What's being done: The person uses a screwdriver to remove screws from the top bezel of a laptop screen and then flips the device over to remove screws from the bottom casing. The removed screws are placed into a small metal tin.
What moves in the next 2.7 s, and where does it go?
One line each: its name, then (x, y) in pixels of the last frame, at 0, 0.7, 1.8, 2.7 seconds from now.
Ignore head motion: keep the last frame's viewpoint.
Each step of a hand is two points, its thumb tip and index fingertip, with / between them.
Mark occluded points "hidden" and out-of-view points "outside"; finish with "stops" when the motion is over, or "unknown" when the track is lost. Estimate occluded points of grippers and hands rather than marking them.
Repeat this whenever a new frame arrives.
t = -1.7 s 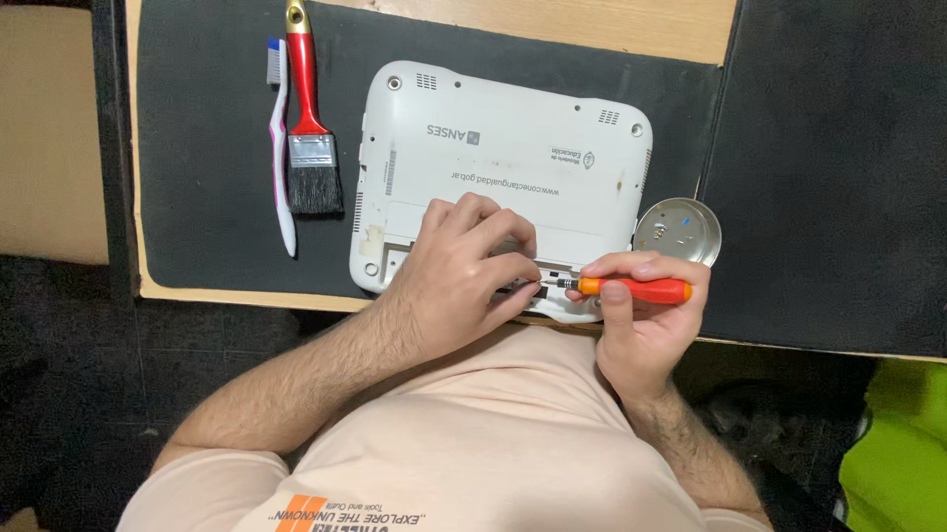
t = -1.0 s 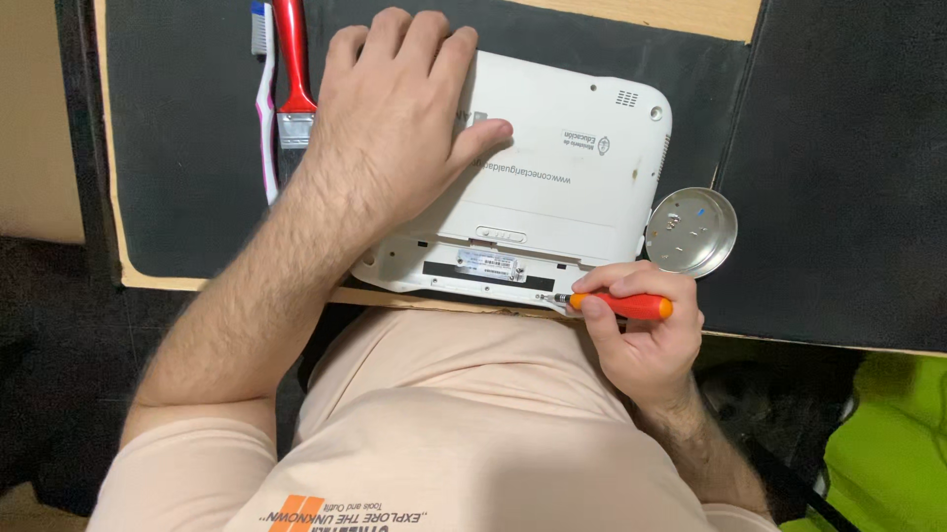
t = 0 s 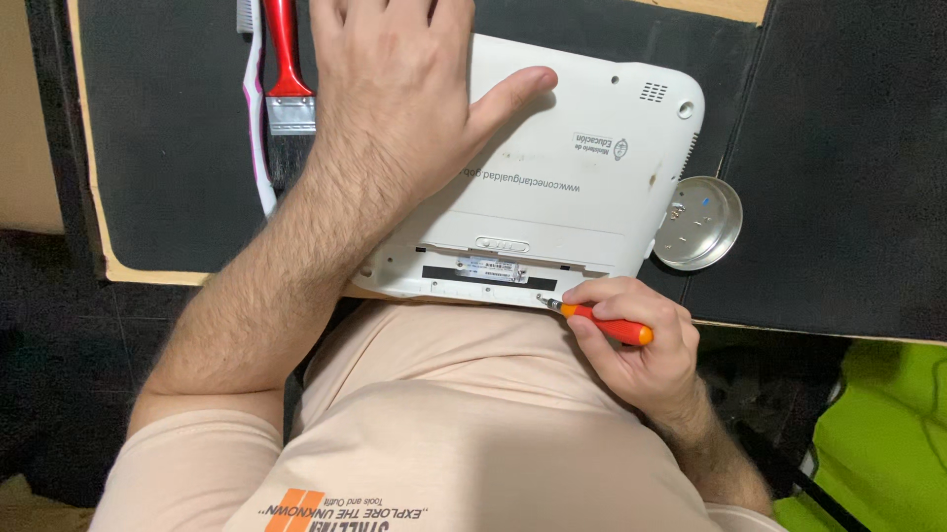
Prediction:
red and orange screwdriver: (599, 321) (604, 293) (600, 284) (602, 297)
left hand: (556, 80)/outside (479, 60)/(431, 49) stops
right hand: (574, 319)/(605, 311) (576, 287)/(618, 269) (580, 276)/(617, 262) (577, 289)/(620, 277)

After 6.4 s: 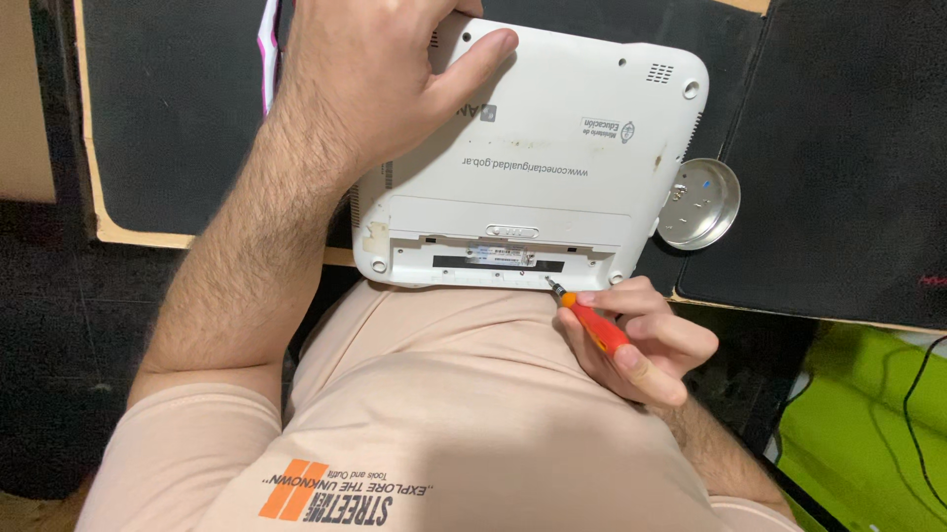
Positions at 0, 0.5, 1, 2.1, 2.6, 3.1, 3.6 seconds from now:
red and orange screwdriver: (586, 316) (580, 325) (580, 326) (559, 302) (478, 270) (477, 253) (476, 249)
right hand: (568, 301)/(623, 362) (566, 307)/(614, 365) (561, 308)/(619, 355) (540, 308)/(587, 292) (464, 278)/(495, 248) (466, 258)/(497, 219) (473, 261)/(496, 220)

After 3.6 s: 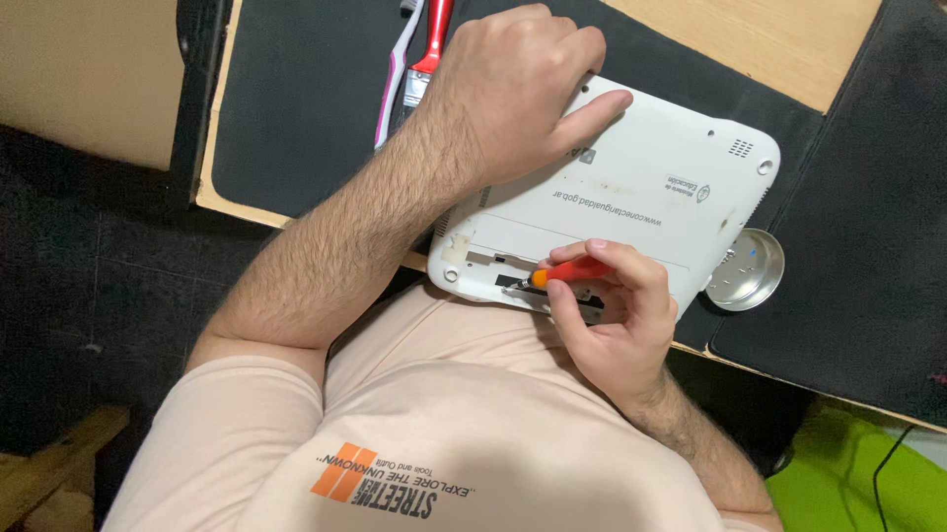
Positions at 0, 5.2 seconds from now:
red and orange screwdriver: (565, 272) (518, 336)
right hand: (555, 283)/(594, 250) (518, 335)/(532, 375)

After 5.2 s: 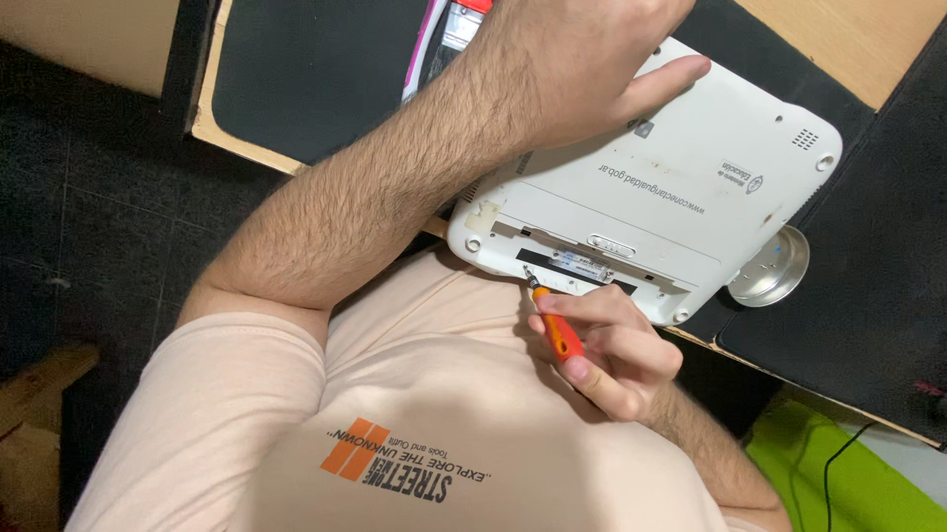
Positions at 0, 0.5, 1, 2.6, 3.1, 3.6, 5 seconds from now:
white laptop: hidden hidden hidden (655, 184) hidden hidden (636, 177)
red and orange screwdriver: (553, 321) (553, 318) (688, 338) (694, 291) (672, 291) (816, 352) (883, 309)
right hand: (548, 318)/(574, 365) (554, 334)/(578, 351) (660, 342)/(754, 384) (685, 293)/(765, 291) (667, 296)/(737, 292) (815, 349)/(852, 339) (870, 296)/(909, 314)

